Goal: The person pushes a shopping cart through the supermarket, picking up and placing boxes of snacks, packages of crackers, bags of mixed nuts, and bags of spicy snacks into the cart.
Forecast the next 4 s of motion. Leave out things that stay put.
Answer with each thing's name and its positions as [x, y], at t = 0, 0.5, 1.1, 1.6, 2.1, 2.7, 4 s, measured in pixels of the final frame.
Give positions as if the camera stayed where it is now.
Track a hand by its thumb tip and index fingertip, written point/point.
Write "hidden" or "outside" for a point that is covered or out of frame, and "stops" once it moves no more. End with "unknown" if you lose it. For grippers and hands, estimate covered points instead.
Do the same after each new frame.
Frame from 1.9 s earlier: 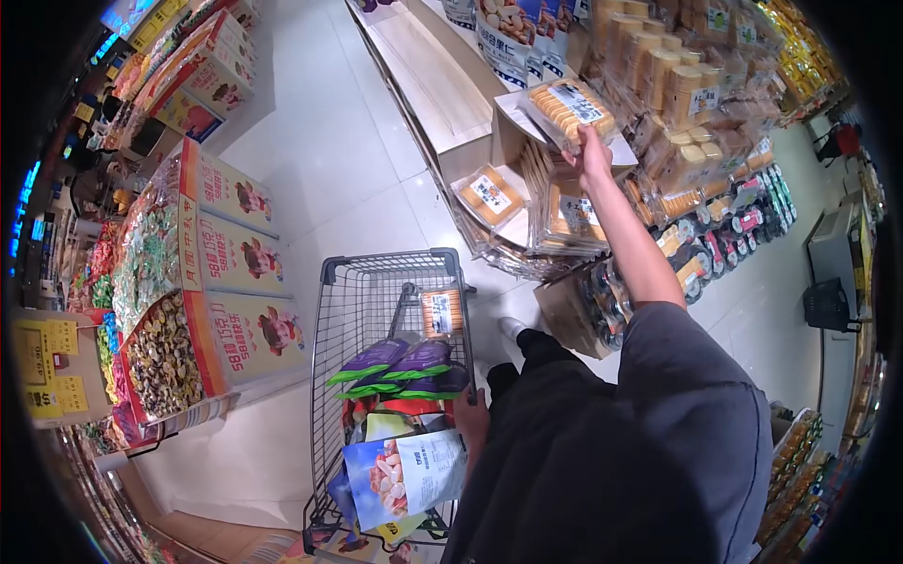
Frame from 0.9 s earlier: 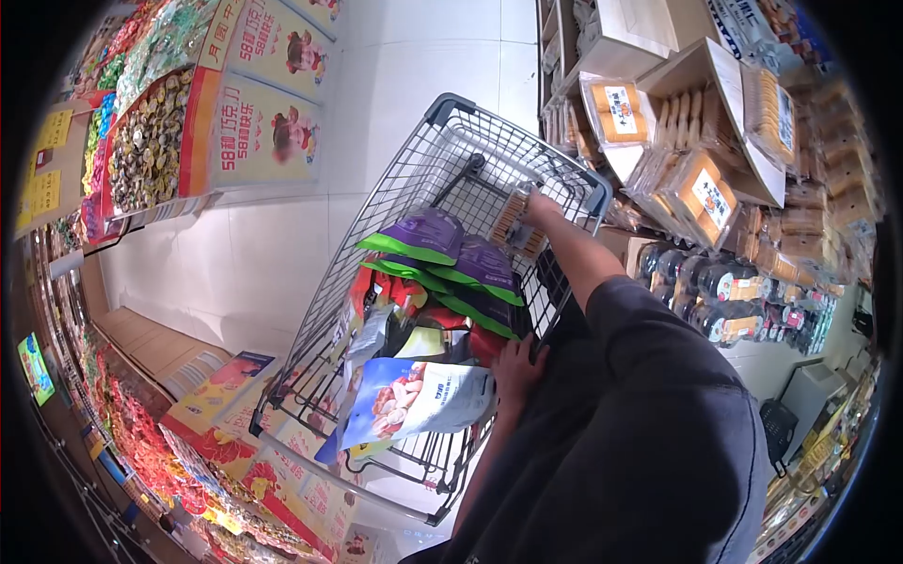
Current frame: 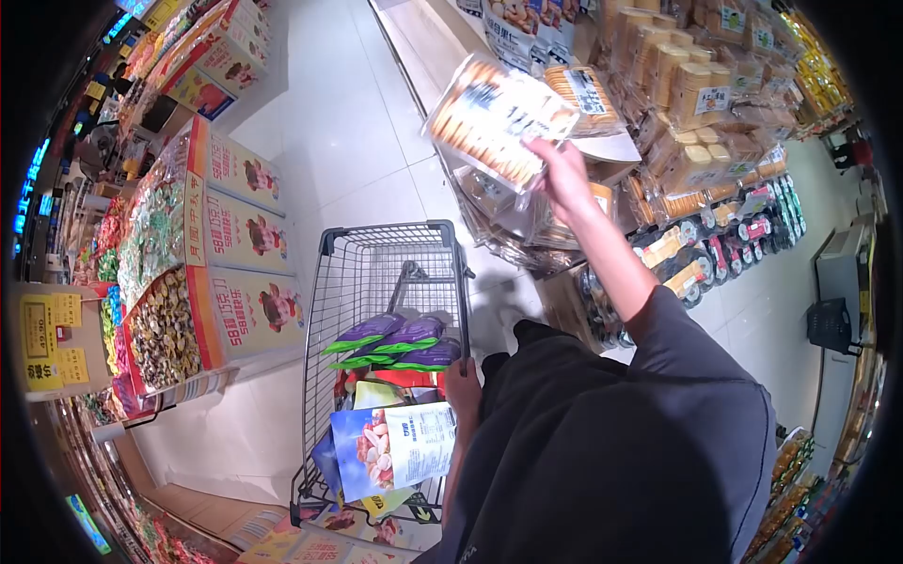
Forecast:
metal shopping cart: [388, 360] [379, 350] [376, 361] [349, 338] [319, 268] [301, 167] [323, 83]
clear pack of crackers: [501, 121] [598, 85] [618, 104] stops
blue bag of mixed nuts: [394, 447] [394, 447] [394, 447] [394, 447] [394, 447] [394, 447] [297, 20]
left hand: [471, 360]/[463, 361] [463, 338]/[446, 338] [357, 496]/[334, 510] [340, 465]/[314, 475] [311, 400]/[278, 422] [277, 263]/[261, 254] [304, 109]/[309, 108]
right hand: [528, 141]/[528, 142] [610, 90]/[602, 97] [516, 290]/[508, 293] [466, 461]/[449, 458] [395, 434]/[384, 406] [362, 254]/[364, 239] [332, 36]/[330, 32]

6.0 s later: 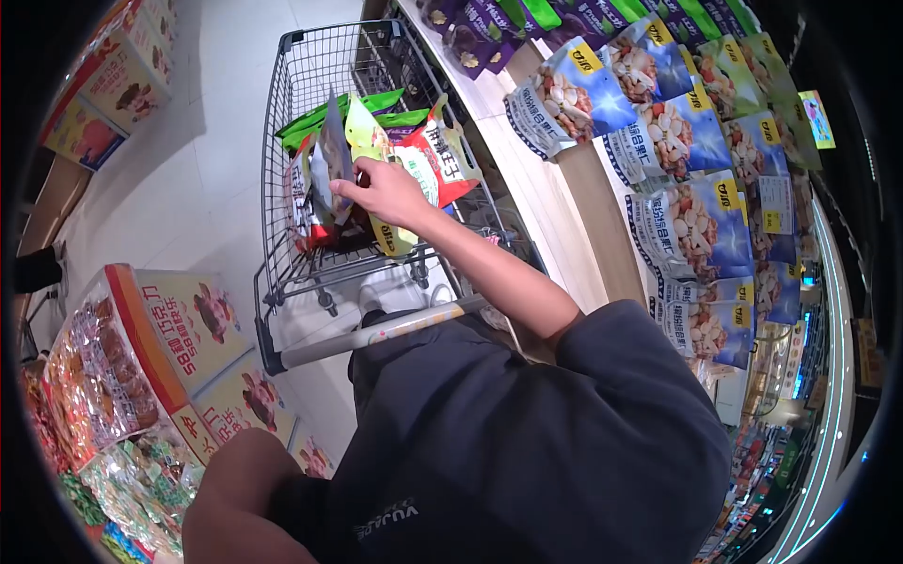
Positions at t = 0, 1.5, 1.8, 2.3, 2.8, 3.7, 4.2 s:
metal shopping cart: [370, 183] [403, 172] [389, 178] [404, 177] [404, 177] [379, 193] [352, 177]
blue bag of mixed nuts: hidden [639, 219] [614, 198] stops
light green bag of beans and dried fruit: [378, 162] [378, 162] [378, 162] [383, 188] [408, 161] [427, 172] [334, 31]

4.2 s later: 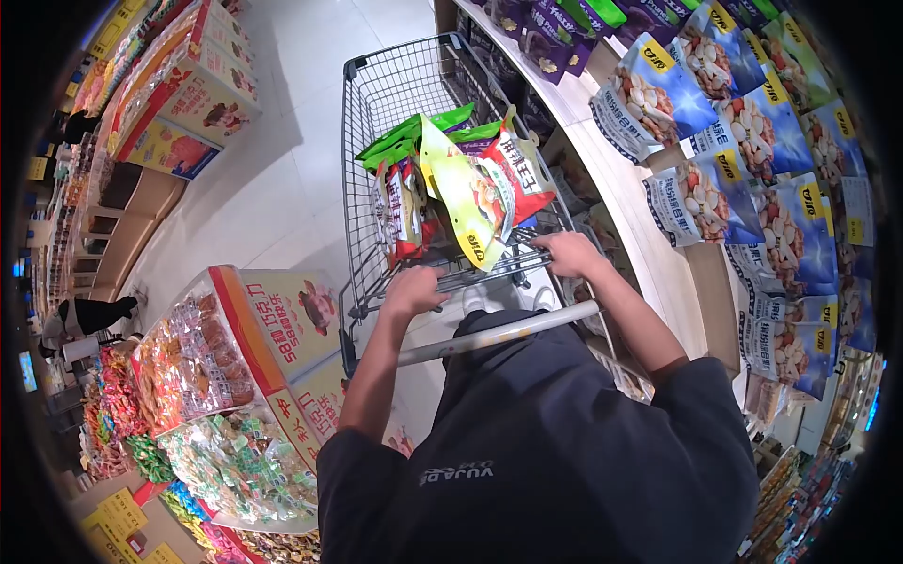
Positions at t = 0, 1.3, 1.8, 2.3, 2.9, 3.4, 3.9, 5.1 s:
metal shopping cart: [444, 190] [394, 65] [397, 48] [409, 64] stops
blue bag of mixed nuts: [649, 102] [649, 102] [649, 102] [649, 102] [649, 102] [649, 102] [660, 112] [724, 191]
blue bag of mixed nuts: [701, 200] [701, 200] [701, 200] [701, 200] [716, 229] [726, 292] stops
light green bag of beans and dried fruit: [470, 195] [470, 195] [470, 195] [404, 60] [431, 53] [429, 56] [427, 62] [593, 25]
left hand: [446, 297]/[442, 276] [380, 125]/[370, 122] [371, 78]/[377, 90] [398, 89]/[398, 95] [392, 77]/[395, 82] [387, 84]/[390, 92] [397, 94]/[399, 101] [602, 31]/[610, 41]
right hand: [551, 264]/[532, 240] [464, 107]/[467, 95] [446, 77]/[460, 85] [631, 149]/[658, 163] [662, 195]/[686, 195] [663, 197]/[673, 195] [603, 110]/[605, 106] [593, 110]/[618, 95]

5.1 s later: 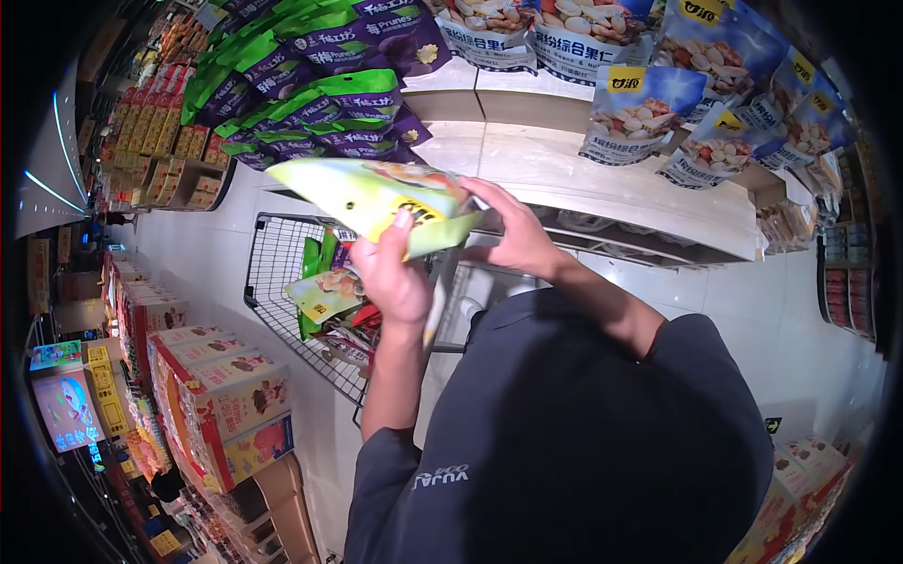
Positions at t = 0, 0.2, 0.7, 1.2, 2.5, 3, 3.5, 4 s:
metal shopping cart: [332, 299] [332, 299] [332, 299] [332, 299] [332, 299] [332, 299] [332, 299] [351, 298]
light green bag of beans and dried fruit: [384, 200] [504, 173] [560, 117] [525, 126] [451, 84] stops
light green bag of beans and dried fruit: [327, 293] [327, 293] [327, 293] [327, 293] [269, 276] [439, 179] [544, 112] [536, 103]
left hand: [396, 217]/[412, 206] [533, 222]/[546, 231] [548, 243]/[481, 175] [487, 223]/[503, 194] [243, 299]/[248, 283] [398, 155]/[403, 161] [449, 206]/[430, 181] [434, 365]/[415, 365]
right hand: [478, 231]/[476, 189] [536, 188]/[534, 176] [539, 185]/[540, 171] [567, 181]/[551, 151] [492, 159]/[500, 143] [486, 208]/[488, 162] [561, 144]/[573, 135] [563, 186]/[578, 169]

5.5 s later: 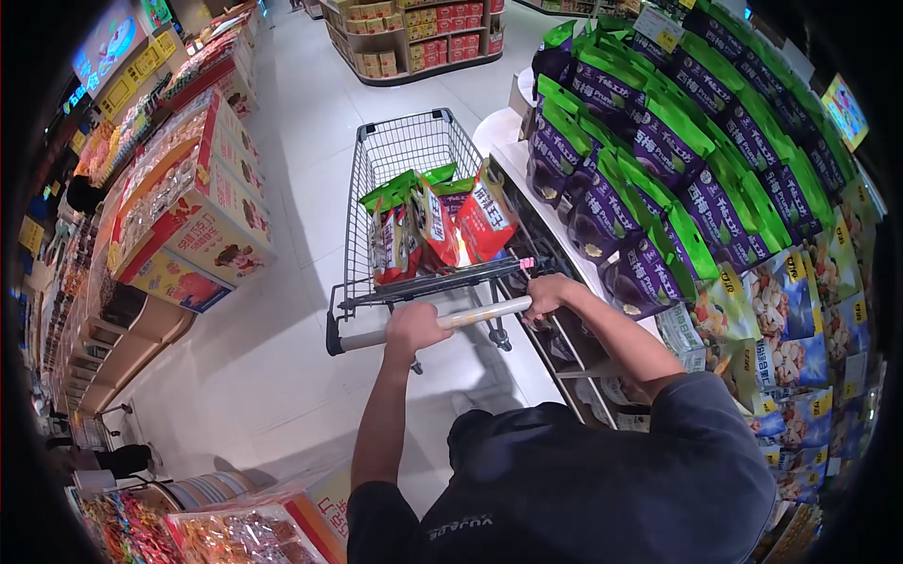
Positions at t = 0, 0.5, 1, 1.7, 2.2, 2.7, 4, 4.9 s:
metal shopping cart: [430, 226] [399, 145] [408, 91] [383, 52] [411, 35] [432, 27] [480, 16] [508, 16]
left hand: [451, 333]/[430, 326] [390, 249]/[378, 243] [362, 181]/[350, 179] [355, 115]/[351, 114] [374, 87]/[371, 87] [396, 71]/[393, 71] [461, 37]/[457, 41] [491, 37]/[489, 40]
right hand: [527, 324]/[545, 318] [470, 245]/[482, 239] [432, 175]/[438, 177] [403, 122]/[415, 125] [414, 92]/[422, 95] [431, 77]/[439, 80] [494, 48]/[502, 57] [524, 42]/[530, 49]

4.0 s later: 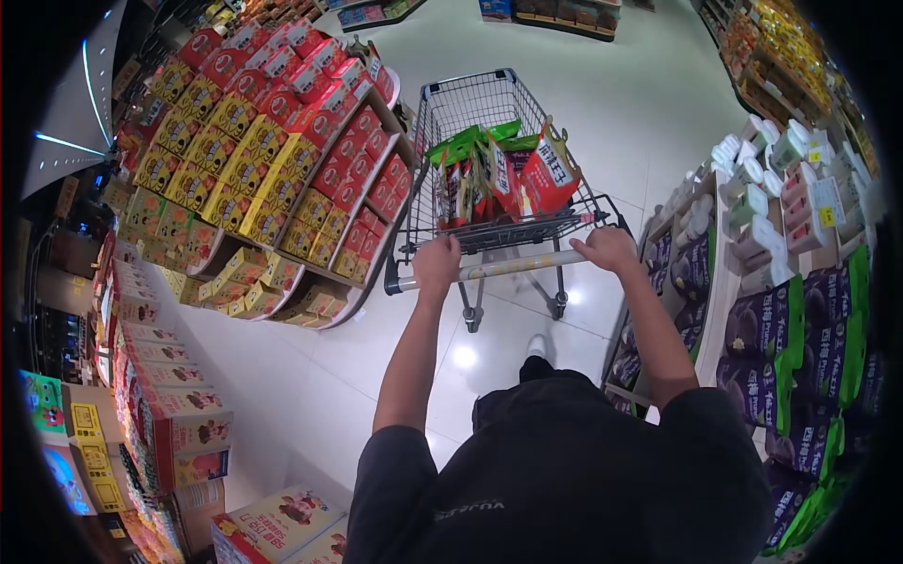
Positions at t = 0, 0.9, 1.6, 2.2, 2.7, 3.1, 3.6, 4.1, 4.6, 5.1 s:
metal shopping cart: [494, 176] [479, 59] [471, 16] [444, 4] [427, 2] outside outside [374, 6] [361, 9] [345, 19]
red bag of spicy snacks: [549, 172] [549, 172] [549, 172] [549, 172] [549, 172] [549, 172] [549, 172] [549, 172] [385, 16] [370, 23]
left hand: [453, 235]/[448, 245] [454, 103]/[451, 109] [475, 40]/[471, 50] [454, 18]/[452, 26] [438, 8]/[437, 17] [427, 4]/[425, 13] [399, 6]/[400, 11] [377, 14]/[377, 17] [382, 7]/[380, 12] [373, 8]/[370, 17]
right hand: [571, 241]/[599, 255] [542, 87]/[561, 100] [534, 24]/[546, 29] [504, 5]/[514, 8] outside outside outside outside [382, 9]/[386, 8] [368, 15]/[371, 15]

